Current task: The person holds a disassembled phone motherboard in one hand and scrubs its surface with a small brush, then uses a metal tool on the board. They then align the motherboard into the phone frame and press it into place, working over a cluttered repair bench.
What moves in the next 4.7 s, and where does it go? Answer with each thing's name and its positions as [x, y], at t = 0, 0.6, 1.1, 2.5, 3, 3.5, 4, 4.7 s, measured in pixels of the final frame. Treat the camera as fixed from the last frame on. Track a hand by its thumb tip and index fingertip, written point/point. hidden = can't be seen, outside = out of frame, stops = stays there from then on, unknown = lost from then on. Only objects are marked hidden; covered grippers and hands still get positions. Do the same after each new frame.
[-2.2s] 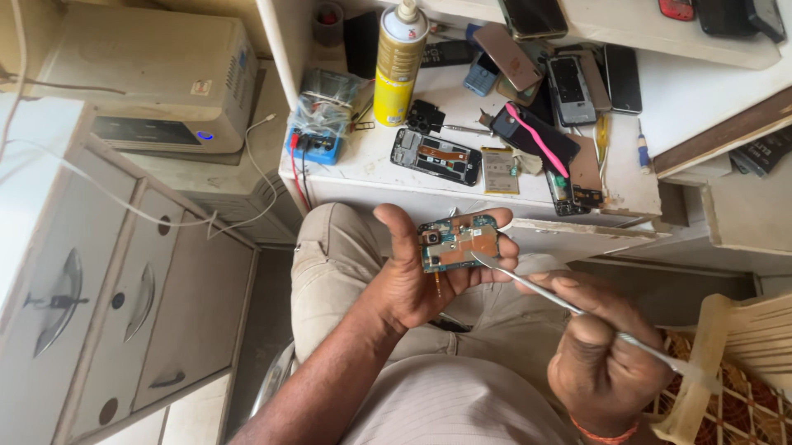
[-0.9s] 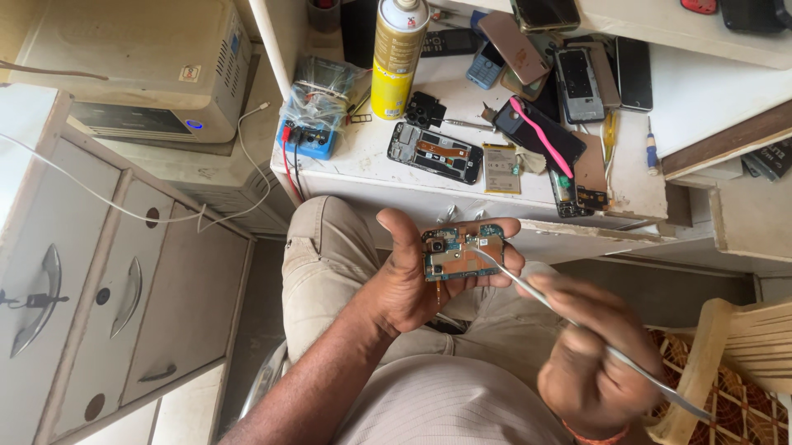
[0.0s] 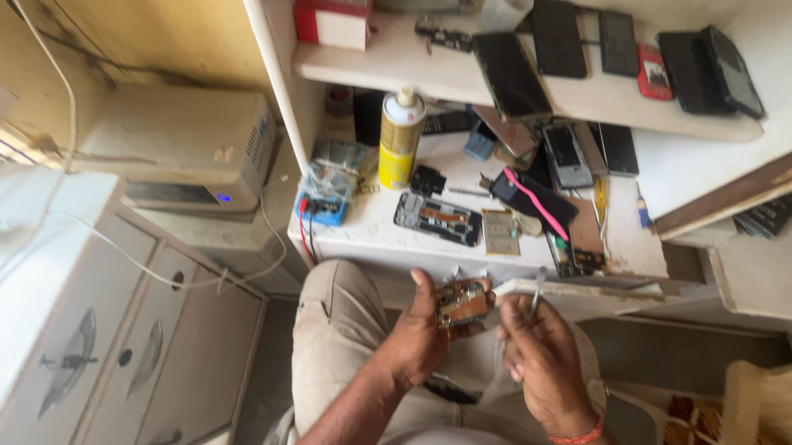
phone motherboard with copper shield: [462, 303] [461, 278] [410, 244] [454, 247] [497, 246] [513, 243] [503, 284] [500, 275]
open phone frame with orange ribbon cable: [438, 219] [438, 219] [438, 219] [438, 219] [438, 219] [438, 219] [438, 219] [430, 240]
metal tweezers: [536, 297] [499, 277] [475, 239] [505, 187] stops
left hand: [414, 273]/[484, 282] [433, 273]/[444, 290] [406, 252]/[411, 262] [422, 261]/[431, 265] [471, 286]/[478, 281] [475, 295]/[481, 285] [445, 257]/[441, 268] [434, 248]/[405, 251]
right hand: [511, 308]/[499, 308] [482, 287]/[475, 297] [470, 259]/[460, 251] [474, 248]/[468, 247] [518, 262]/[514, 257] [535, 261]/[531, 256] [521, 290]/[513, 295] [517, 286]/[514, 287]

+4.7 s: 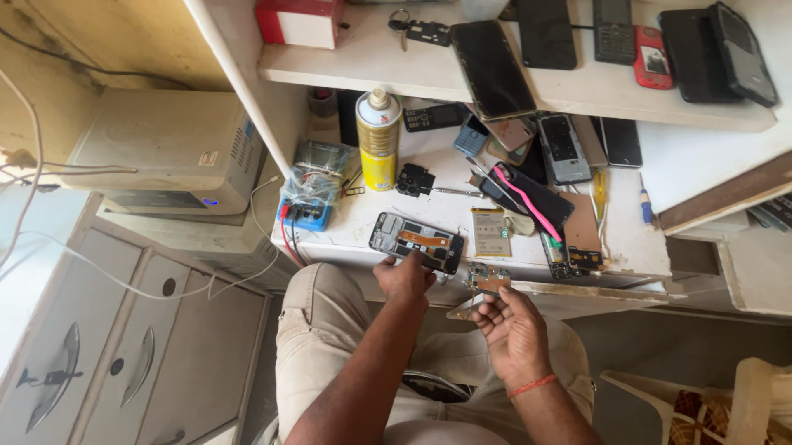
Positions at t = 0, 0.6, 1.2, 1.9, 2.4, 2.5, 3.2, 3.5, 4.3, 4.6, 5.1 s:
phone motherboard with copper shield: [489, 279] [494, 267] [473, 269] [461, 284] [460, 285] [457, 286] [457, 289] [456, 270] [449, 272] stops
open phone frame with orange ribbon cable: [417, 242] [418, 260] [440, 325] [439, 333] [437, 341] [436, 341] [435, 342] [436, 320] stops
left hand: [421, 252]/[393, 254] [401, 260]/[415, 245] [420, 317]/[446, 295] [419, 327]/[442, 283] [403, 329]/[442, 285] [404, 320]/[440, 289] [418, 314]/[443, 298] [423, 288]/[448, 280] [417, 291]/[442, 280] stops
right hand: [506, 291]/[504, 292] [507, 287]/[518, 260] [496, 279]/[509, 261] [487, 294]/[493, 275] [490, 294]/[497, 275] [483, 297]/[488, 278] [486, 294]/[487, 280] [488, 278]/[489, 265] [478, 276]/[480, 265] stops

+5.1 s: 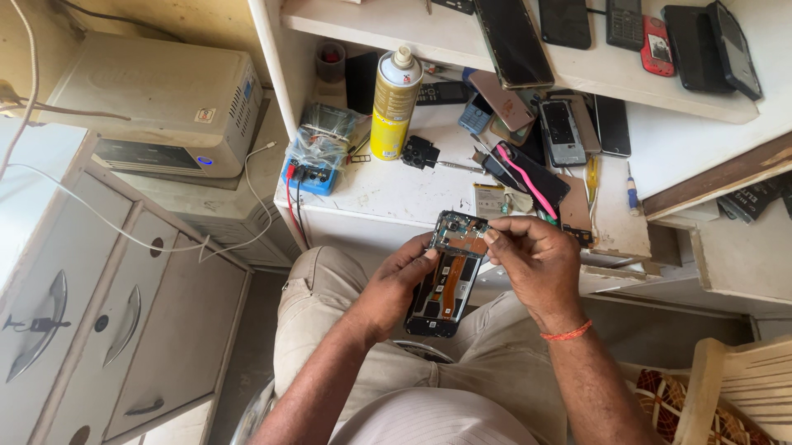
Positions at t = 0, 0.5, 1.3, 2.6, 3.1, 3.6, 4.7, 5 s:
phone motherboard with copper shield: [460, 235] [452, 238] [452, 240] [444, 247] [456, 248] [459, 257] [433, 245] [433, 246]
open phone frame with orange ribbon cable: [445, 274] [441, 280] [441, 282] [434, 288] [444, 290] [443, 300] [431, 292] [430, 289]
left hand: [435, 252]/[453, 239] [434, 251]/[452, 245] [431, 253]/[448, 246] [422, 247]/[439, 251] [436, 258]/[452, 257] [434, 247]/[446, 268] [400, 226]/[423, 236] [400, 225]/[421, 236]
right hand: [489, 234]/[490, 224] [480, 235]/[483, 225] [479, 241]/[478, 230] [466, 250]/[463, 245] [463, 257]/[455, 236] [451, 260]/[452, 250] [449, 266]/[456, 223] [447, 275]/[455, 230]

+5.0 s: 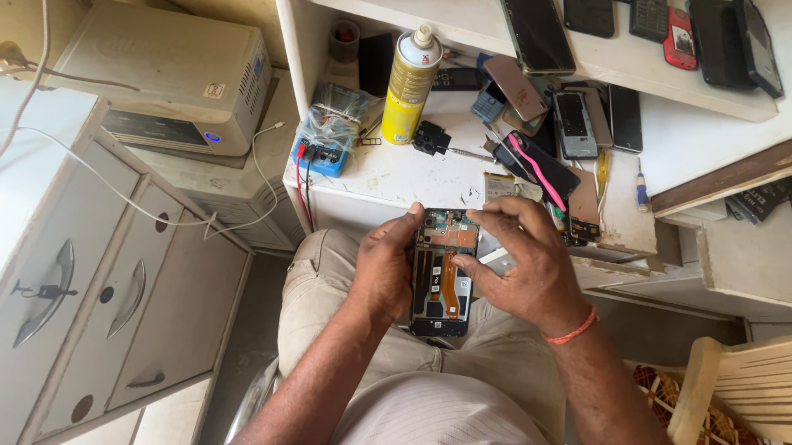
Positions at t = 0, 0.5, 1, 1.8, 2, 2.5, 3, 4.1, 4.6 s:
left hand: [415, 207]/[435, 220] [418, 210]/[438, 223] [416, 208]/[436, 222] [418, 206]/[435, 221] [418, 206]/[437, 221] [417, 207]/[435, 226] [412, 200]/[434, 216] [453, 239]/[443, 208] [445, 232]/[437, 213]
right hand: [461, 260]/[472, 214] [464, 258]/[470, 217] [461, 253]/[469, 217] [462, 257]/[469, 220] [462, 257]/[469, 218] [462, 255]/[470, 219] [455, 243]/[466, 202] [460, 233]/[467, 198] [458, 234]/[464, 200]

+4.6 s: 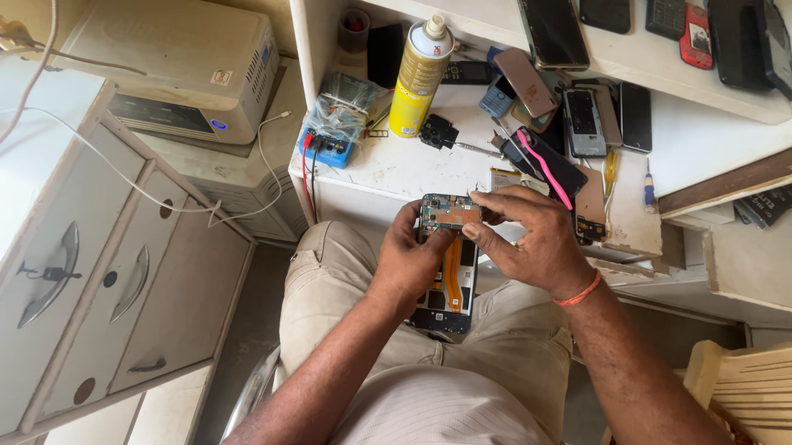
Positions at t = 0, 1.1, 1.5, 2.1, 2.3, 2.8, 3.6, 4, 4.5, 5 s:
phone motherboard with copper shield: [450, 215] [457, 214] [463, 210] [460, 212] [458, 211] [452, 221] [417, 174] [416, 166] stops
open phone frame with orange ribbon cable: [445, 266] [452, 261] [459, 258] [452, 261] [451, 262] [443, 268] [434, 204] [442, 190] stops
left hand: [453, 227]/[444, 207] [443, 238]/[456, 204] [463, 252]/[450, 192] [442, 214]/[456, 205] [439, 213]/[452, 206] [433, 223]/[446, 219] [413, 172]/[415, 178] [390, 156]/[388, 150] [399, 162]/[390, 156] [400, 168]/[392, 156]
right hand: [467, 228]/[474, 194] [473, 230]/[483, 192] [478, 226]/[489, 188] [473, 231]/[484, 191] [473, 228]/[479, 192] [474, 228]/[473, 219] [457, 195]/[454, 202] [460, 168]/[458, 167] [455, 174]/[455, 173] [453, 147]/[453, 144]

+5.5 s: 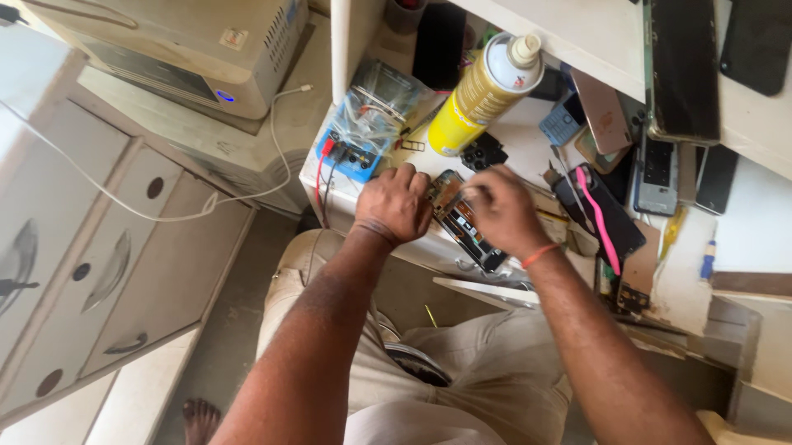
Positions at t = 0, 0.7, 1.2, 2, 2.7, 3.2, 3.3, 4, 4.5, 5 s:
silver precision screwdriver: [527, 184] [527, 184] [527, 184] [527, 184] [524, 178] [532, 171] [538, 169] [491, 213] [465, 229] [467, 229]
right hand: [472, 190]/[472, 187] [448, 194]/[448, 188] [449, 191]/[448, 184] [446, 189]/[446, 186] [521, 177]/[522, 167] [533, 177]/[537, 169] [539, 176]/[548, 165] [475, 208]/[466, 201] [451, 218]/[453, 203] [454, 218]/[454, 205]

